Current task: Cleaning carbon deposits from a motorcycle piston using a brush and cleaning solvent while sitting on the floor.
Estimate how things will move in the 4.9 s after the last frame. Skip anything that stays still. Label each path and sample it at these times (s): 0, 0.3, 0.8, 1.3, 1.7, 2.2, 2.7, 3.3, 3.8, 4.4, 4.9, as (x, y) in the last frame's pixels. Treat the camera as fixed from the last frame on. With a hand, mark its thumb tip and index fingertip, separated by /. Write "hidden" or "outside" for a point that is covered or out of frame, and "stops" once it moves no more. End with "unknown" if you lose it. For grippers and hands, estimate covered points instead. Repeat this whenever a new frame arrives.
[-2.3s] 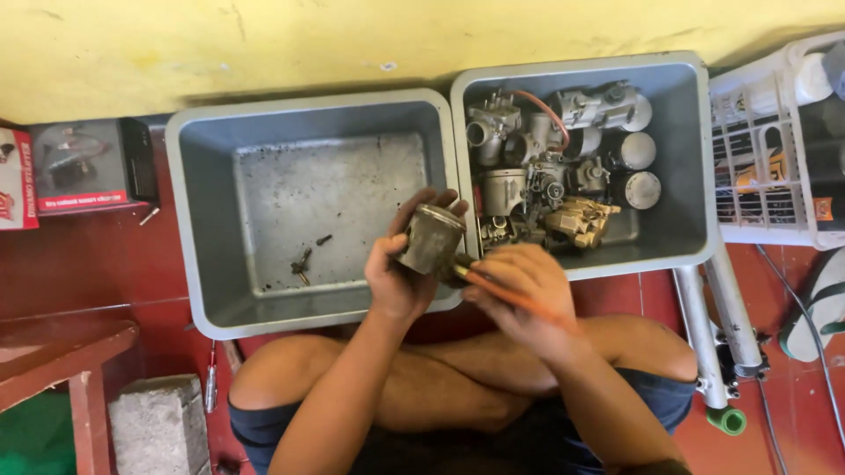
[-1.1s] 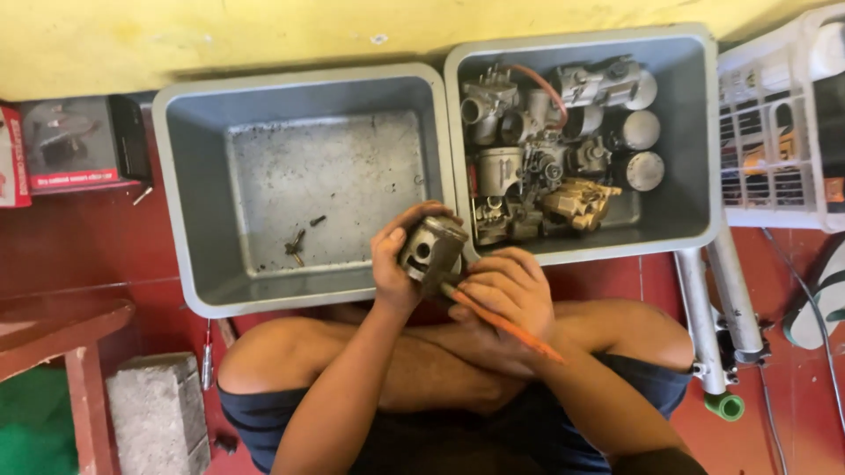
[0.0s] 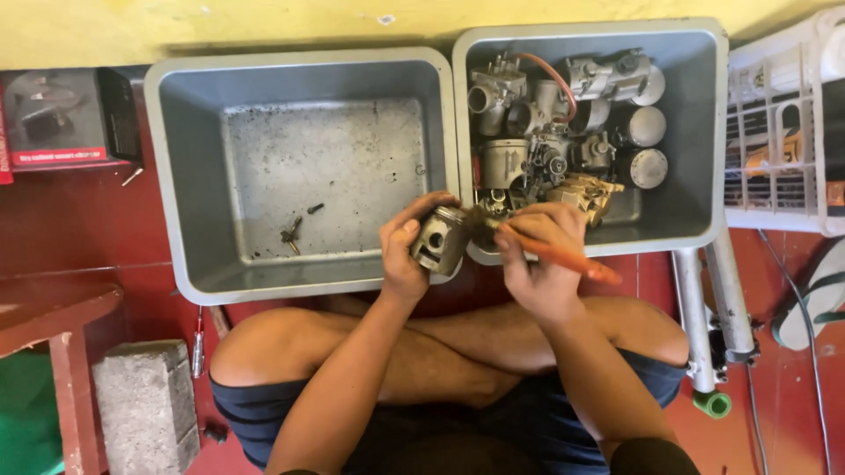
dirty metal piston: (440, 241) (444, 241) (452, 243) (451, 241) (447, 237) (449, 214) (446, 219) (439, 233) (440, 239) (447, 243) (448, 241)
orange-handled brush: (541, 249) (541, 253) (508, 277) (541, 235) (540, 249) (543, 211) (550, 217) (498, 287) (532, 250) (481, 288) (533, 231)
left hand: (417, 227)/(454, 202) (422, 229)/(457, 200) (426, 230)/(466, 204) (432, 226)/(467, 200) (431, 225)/(459, 197) (442, 220)/(424, 162) (432, 202)/(455, 177) (415, 197)/(461, 195) (421, 211)/(461, 202) (428, 223)/(462, 208) (427, 220)/(466, 210)
right hand: (482, 256)/(487, 250) (485, 252)/(488, 249) (475, 254)/(481, 252) (496, 232)/(497, 239) (491, 236)/(488, 245) (516, 216)/(500, 218) (508, 232)/(505, 223) (466, 261)/(469, 262) (482, 237)/(486, 248) (457, 276)/(463, 284) (492, 233)/(498, 237)

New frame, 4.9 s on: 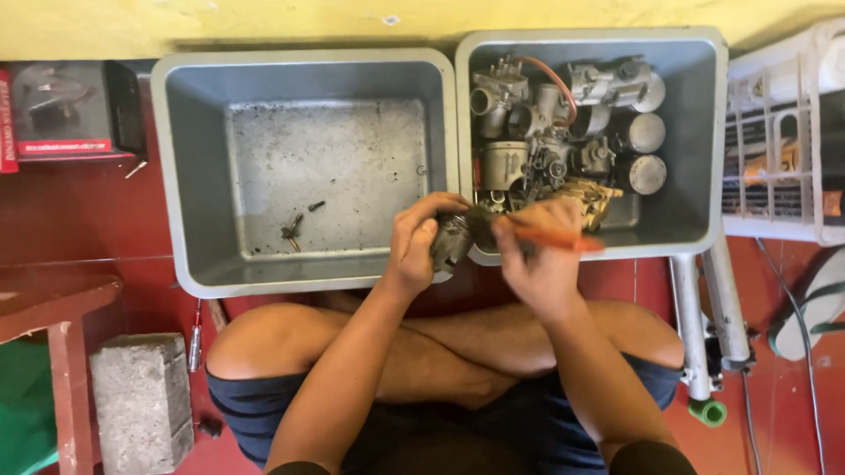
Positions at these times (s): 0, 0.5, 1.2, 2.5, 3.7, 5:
dirty metal piston: (450, 241) (454, 236) (453, 227) (446, 227) (436, 231) (444, 245)
orange-handled brush: (535, 234) (491, 278) (540, 223) (520, 241) (531, 241) (530, 247)
left hand: (430, 220)/(469, 211) (435, 224)/(463, 203) (457, 208)/(448, 196) (414, 210)/(448, 185) (421, 205)/(441, 191) (410, 229)/(454, 208)
right hand: (493, 234)/(500, 239) (463, 254)/(473, 260) (505, 224)/(502, 225) (474, 239)/(486, 244) (507, 234)/(489, 237) (494, 238)/(496, 246)

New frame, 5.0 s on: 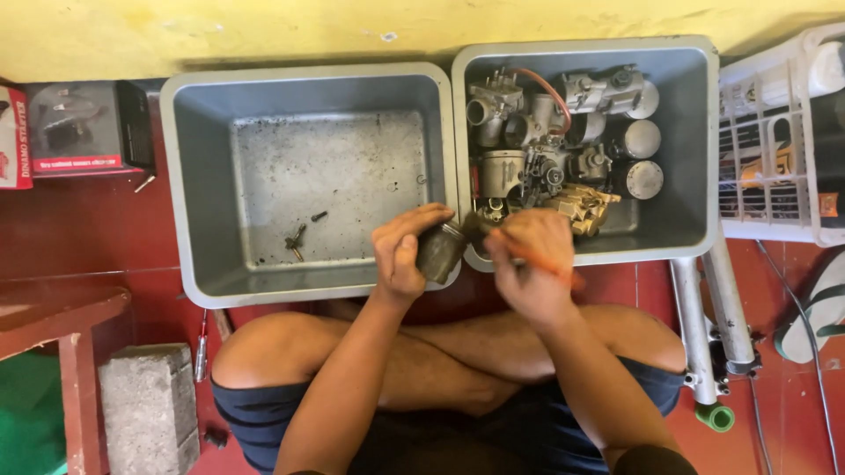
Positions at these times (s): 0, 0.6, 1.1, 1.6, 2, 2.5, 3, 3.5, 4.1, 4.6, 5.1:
dirty metal piston: (440, 252) (441, 255) (440, 251) (458, 226) (432, 242) (427, 241) (439, 247) (448, 251) (430, 247) (430, 246) (425, 241)
orange-handled brush: (524, 252) (497, 286) (544, 232) (516, 220) (506, 253) (498, 297) (504, 291) (537, 265) (512, 281) (514, 281) (458, 313)
left hand: (406, 237)/(448, 216) (405, 239)/(449, 218) (403, 231)/(446, 214) (429, 215)/(444, 183) (402, 208)/(442, 190) (400, 218)/(435, 201) (407, 224)/(441, 207) (428, 241)/(455, 211) (381, 218)/(441, 206) (381, 211)/(440, 202) (373, 202)/(433, 199)
right hand: (488, 244)/(491, 251) (457, 265)/(467, 271) (497, 231)/(500, 232) (516, 206)/(483, 213) (471, 262)/(466, 257) (462, 281)/(468, 274) (464, 272)/(468, 275) (489, 249)/(496, 260) (461, 255)/(471, 268) (465, 263)/(474, 265) (435, 295)/(447, 299)

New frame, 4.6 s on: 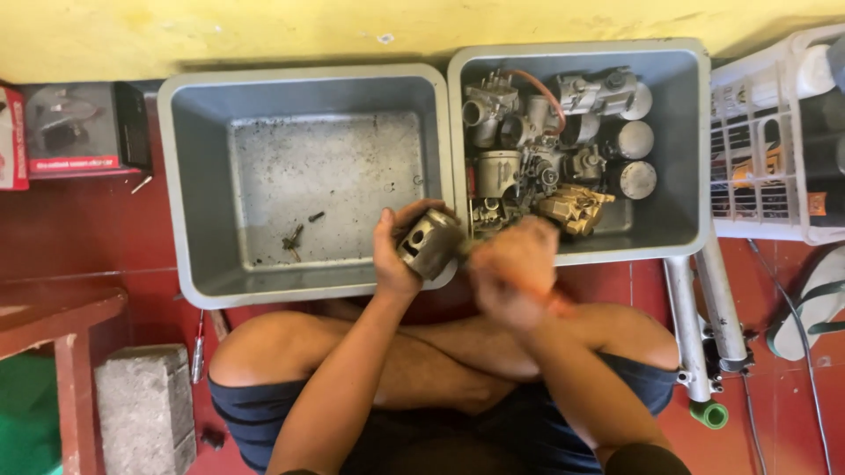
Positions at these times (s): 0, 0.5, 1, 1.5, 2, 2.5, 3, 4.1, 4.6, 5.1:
dirty metal piston: (429, 244) (425, 239) (420, 237) (418, 238) (423, 242) (431, 246) (427, 245) (423, 242) (421, 237) (431, 223)
orange-handled brush: (512, 278) (457, 311) (509, 268) (499, 277) (504, 284) (521, 279) (519, 269) (511, 259) (508, 273) (524, 256)
left hand: (381, 209)/(439, 201) (372, 199)/(432, 197) (373, 199)/(427, 197) (374, 200)/(431, 197) (376, 200)/(434, 201) (399, 212)/(444, 204) (399, 216)/(439, 204) (381, 201)/(432, 198) (379, 199)/(424, 192) (399, 214)/(431, 177)
right hand: (464, 261)/(473, 262) (434, 292)/(446, 297) (454, 263)/(462, 258) (455, 261)/(467, 255) (459, 268)/(471, 261) (472, 257)/(483, 261) (479, 247)/(489, 261) (474, 238)/(488, 254) (467, 245)/(480, 252) (477, 245)/(485, 242)

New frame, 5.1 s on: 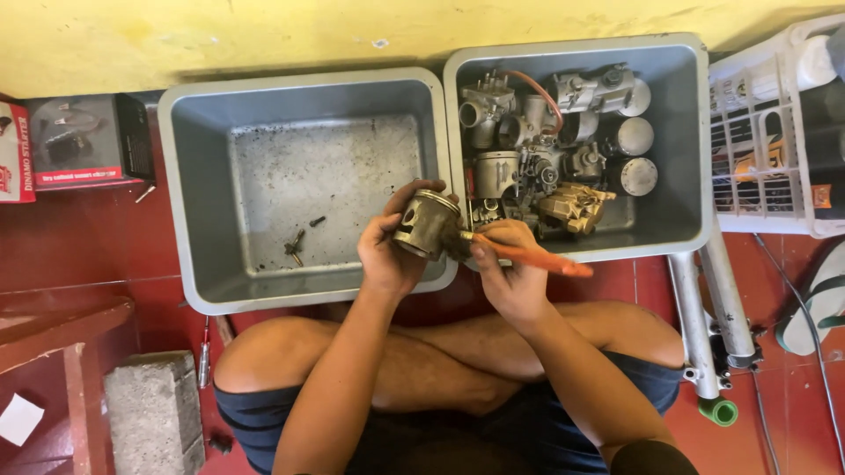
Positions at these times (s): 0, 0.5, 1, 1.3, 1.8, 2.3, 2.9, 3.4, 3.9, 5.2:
dirty metal piston: (426, 224) (426, 238) (436, 247) (437, 249) (437, 241) (433, 232) (434, 252) (438, 255) (437, 255) (439, 217)
orange-handled brush: (519, 255) (477, 298) (525, 246) (512, 267) (536, 221) (512, 222) (510, 252) (470, 314) (489, 302) (525, 218)
left hand: (394, 215)/(425, 178) (399, 215)/(436, 189) (412, 229)/(458, 209) (411, 233)/(448, 210) (404, 226)/(447, 208) (413, 215)/(432, 178) (401, 221)/(441, 213) (408, 223)/(453, 219) (413, 229)/(456, 221) (427, 212)/(425, 179)
right hand: (472, 245)/(480, 242) (449, 277)/(456, 282) (479, 240)/(489, 249) (470, 257)/(478, 269) (503, 224)/(494, 229) (509, 214)/(476, 218) (485, 249)/(492, 243) (454, 292)/(460, 300) (458, 282)/(465, 287) (507, 218)/(492, 235)

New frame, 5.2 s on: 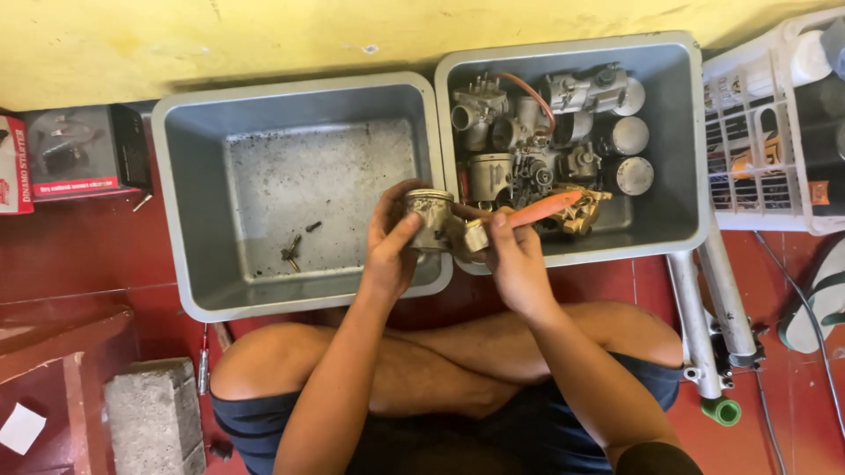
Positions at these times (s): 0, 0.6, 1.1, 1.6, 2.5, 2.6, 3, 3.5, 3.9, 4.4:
dirty metal piston: (430, 220) (429, 246) (429, 246) (424, 243) (433, 246) (434, 249) (438, 252) (432, 249) (444, 225) (420, 244)
orange-handled brush: (516, 219) (494, 284) (457, 305) (486, 279) (509, 257) (462, 296) (458, 306) (502, 247) (518, 209) (471, 295)
left hand: (418, 216)/(416, 182) (401, 217)/(439, 210) (398, 219)/(443, 215) (379, 213)/(434, 206) (402, 220)/(442, 213) (405, 220)/(444, 215) (412, 229)/(449, 217) (405, 223)/(443, 206) (440, 227)/(416, 180) (369, 215)/(421, 200)
right hand: (499, 220)/(484, 237) (452, 269)/(461, 267) (435, 284)/(448, 291) (449, 273)/(460, 276) (469, 248)/(475, 261) (442, 281)/(452, 287) (440, 270)/(452, 281) (462, 245)/(470, 257) (510, 190)/(485, 210) (440, 285)/(445, 277)

